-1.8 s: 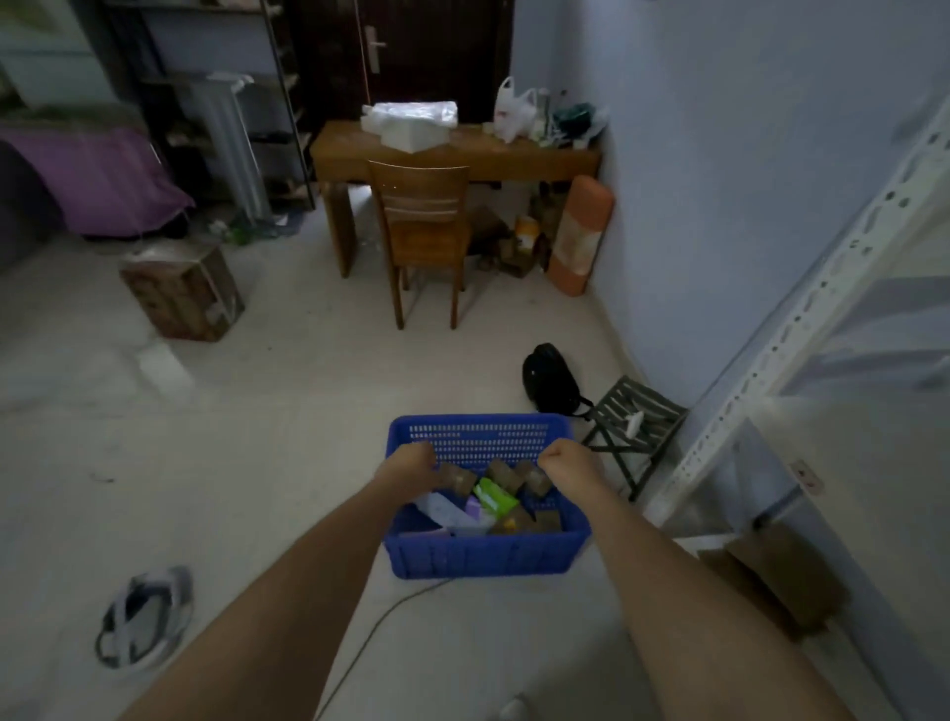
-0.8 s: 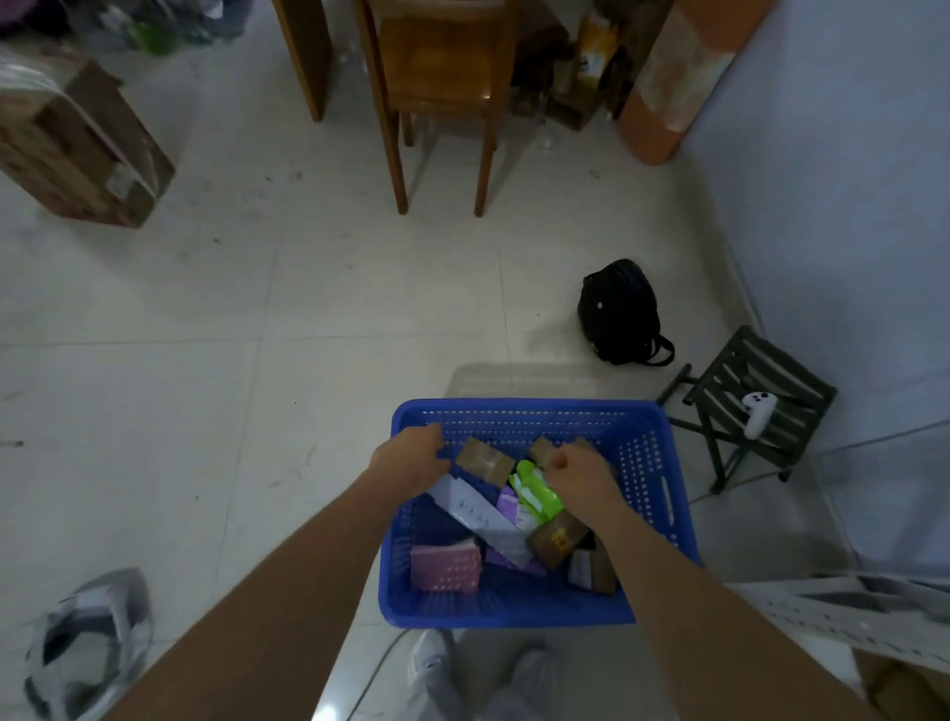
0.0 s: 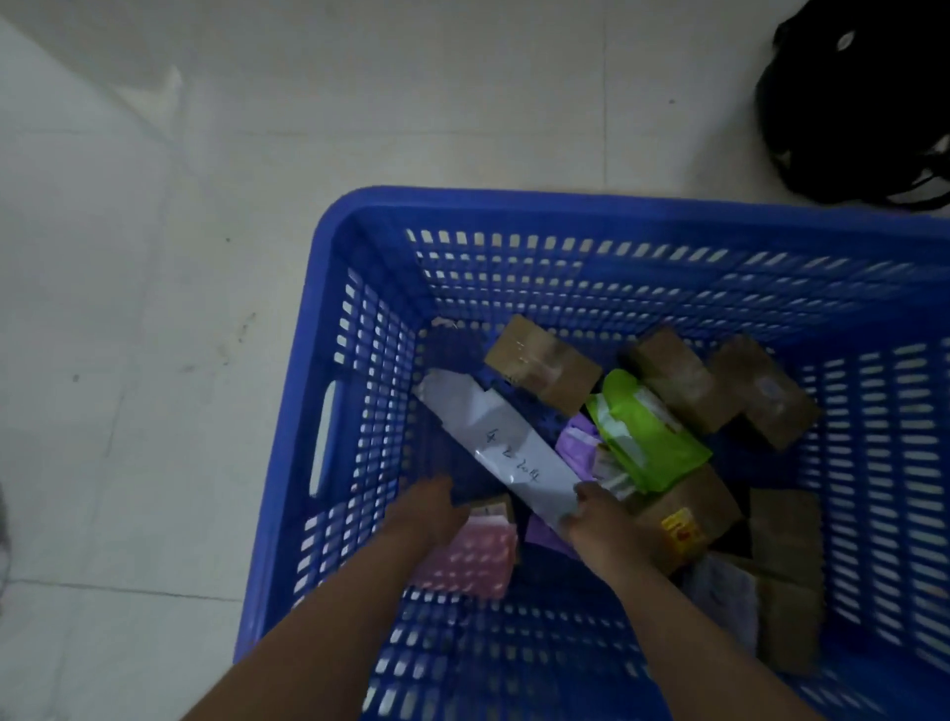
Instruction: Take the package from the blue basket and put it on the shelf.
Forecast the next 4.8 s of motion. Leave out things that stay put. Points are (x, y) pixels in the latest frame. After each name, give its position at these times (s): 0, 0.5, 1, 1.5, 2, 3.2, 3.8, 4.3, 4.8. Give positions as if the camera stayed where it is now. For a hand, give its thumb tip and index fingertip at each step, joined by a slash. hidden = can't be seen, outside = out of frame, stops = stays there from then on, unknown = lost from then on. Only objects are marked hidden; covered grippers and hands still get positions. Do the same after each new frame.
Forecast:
long white mailer bag: (512, 453) (505, 458) (531, 494) (630, 193) hidden hidden hidden hidden hidden
left hand: (466, 505)/(455, 492) (477, 463)/(467, 462) (475, 458)/(480, 467) (455, 83)/(432, 97) unknown
right hand: (565, 514)/(571, 492) (528, 489)/(541, 476) (540, 505)/(545, 505) (836, 197)/(825, 221) unknown

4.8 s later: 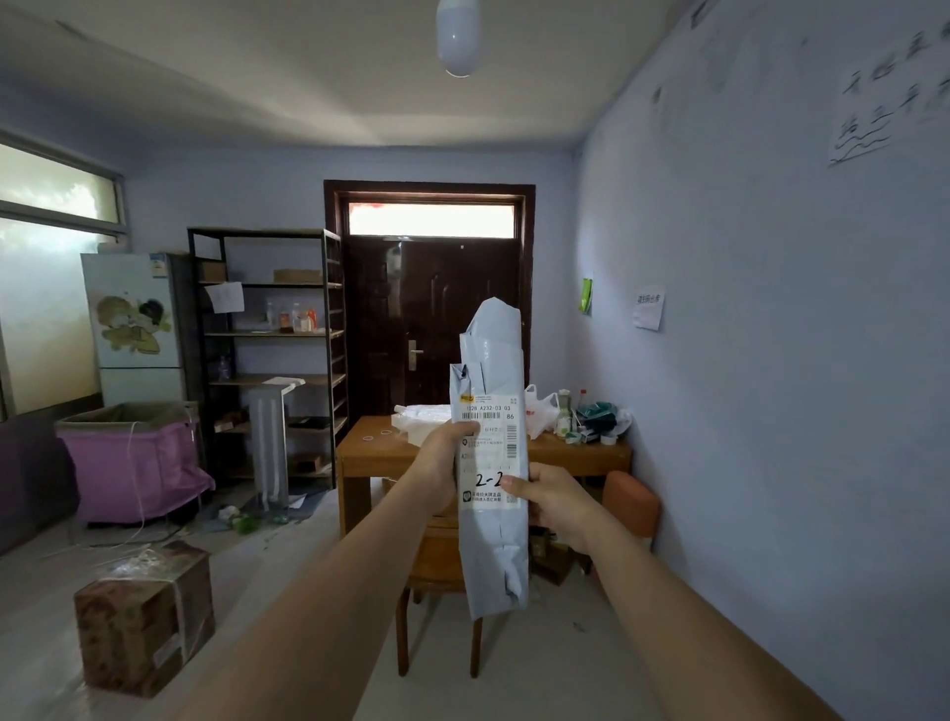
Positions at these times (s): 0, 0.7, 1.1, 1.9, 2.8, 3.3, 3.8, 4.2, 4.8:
long white mailer bag: (491, 453) (865, 579) hidden hidden hidden hidden hidden hidden hidden
left hand: (482, 430)/(493, 428) (837, 590)/(859, 559) outside unknown
right hand: (499, 480)/(490, 474) (891, 637)/(868, 613) unknown

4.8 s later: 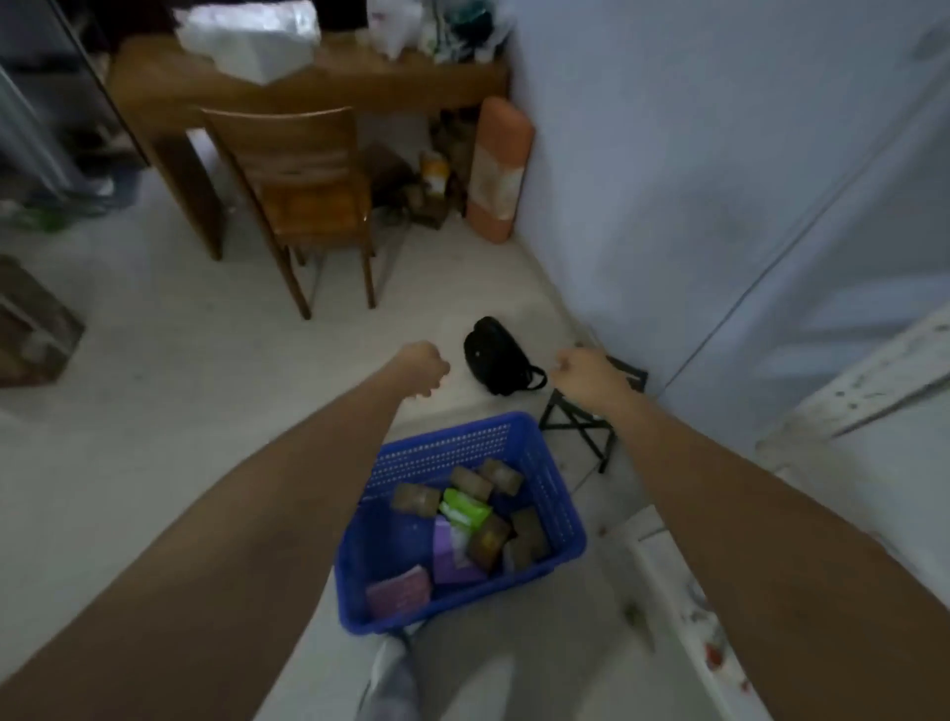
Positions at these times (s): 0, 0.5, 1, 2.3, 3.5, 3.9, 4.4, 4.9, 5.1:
small cardboard box marked 4-2: (416, 500) (416, 500) (416, 500) (408, 476) outside outside outside outside outside
left hand: (442, 367)/(437, 375) (375, 461)/(374, 469) (397, 519)/(393, 527) (374, 488)/(372, 496) outside outside outside outside outside
right hand: (551, 370)/(560, 383) (461, 444)/(468, 454) (448, 517)/(452, 522) (410, 459)/(413, 476) outside outside outside outside outside

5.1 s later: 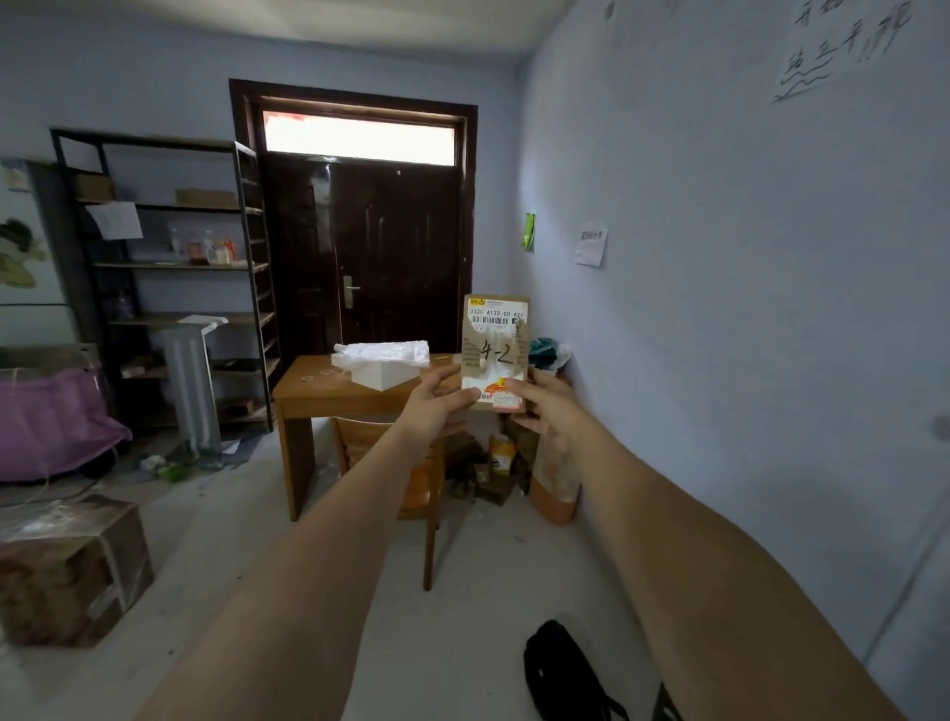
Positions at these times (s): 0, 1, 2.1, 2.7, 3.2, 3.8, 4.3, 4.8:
small cardboard box marked 4-2: (494, 352) (695, 376) hidden hidden outside outside outside outside
left hand: (481, 394)/(464, 369) (661, 421)/(653, 388) unknown
right hand: (504, 386)/(506, 371) (700, 416)/(720, 398) unknown

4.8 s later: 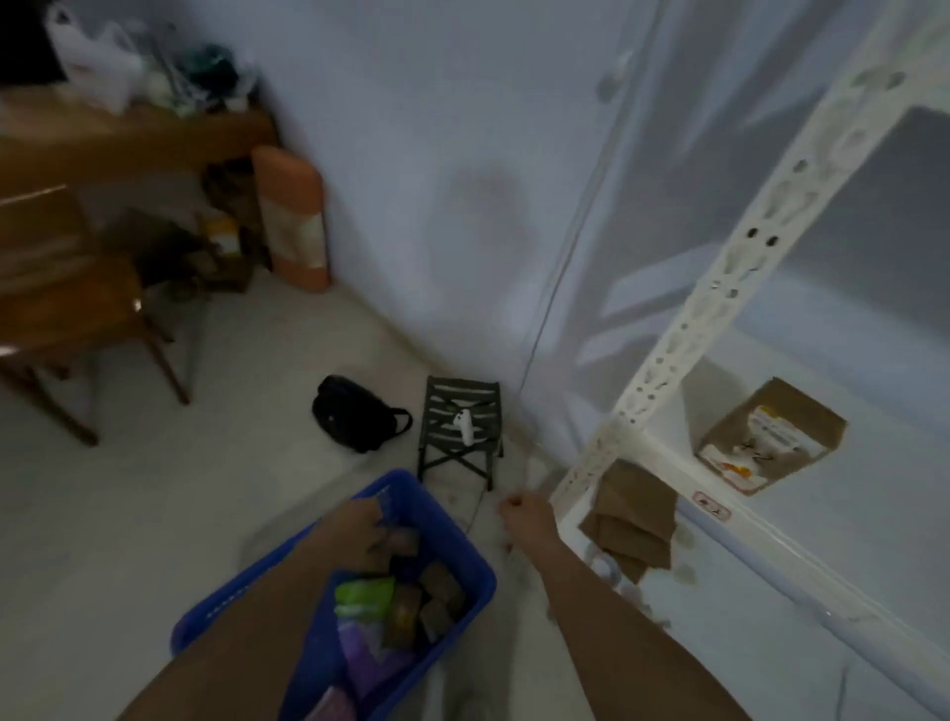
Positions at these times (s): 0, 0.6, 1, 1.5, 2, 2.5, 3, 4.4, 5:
pink mailer bag: (332, 705) (332, 705) (332, 705) (326, 711) (271, 581) (210, 428) (138, 239) (799, 252) hidden
left hand: (380, 527)/(385, 532) (292, 574)/(288, 577) (308, 700)/(298, 694) outside/(309, 711) (249, 580)/(257, 584) (209, 448)/(206, 442) (120, 249)/(126, 247) (752, 239)/(769, 243) unknown
right hand: (508, 510)/(506, 520) (373, 550)/(375, 560) (365, 665)/(364, 662) (338, 694)/(335, 701) (277, 580)/(276, 577) (223, 429)/(223, 419) (153, 238)/(140, 213) (819, 264)/(815, 257) unknown

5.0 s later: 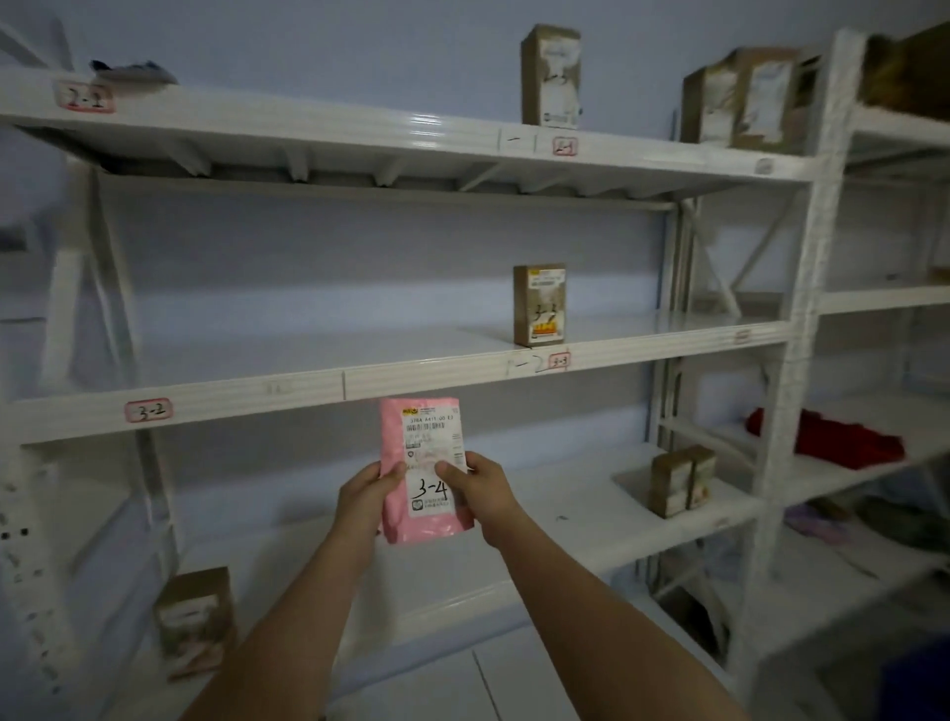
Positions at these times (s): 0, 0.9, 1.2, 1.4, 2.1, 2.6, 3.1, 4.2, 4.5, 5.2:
pink mailer bag: (425, 468) (725, 360) (742, 318) (731, 307) (726, 317) (726, 317) hidden hidden hidden hidden
left hand: (407, 467)/(413, 467) (707, 360)/(713, 360) (724, 319)/(715, 313) (722, 303)/(714, 299) (714, 311)/(705, 316) (586, 344)/(578, 345) (289, 588)/(270, 591) unknown
right hand: (439, 470)/(435, 468) (740, 361)/(740, 364) (757, 317)/(756, 324) (754, 310)/(751, 311) (766, 299)/(756, 310) (616, 329)/(608, 337) (339, 504)/(356, 514) outside outside outside

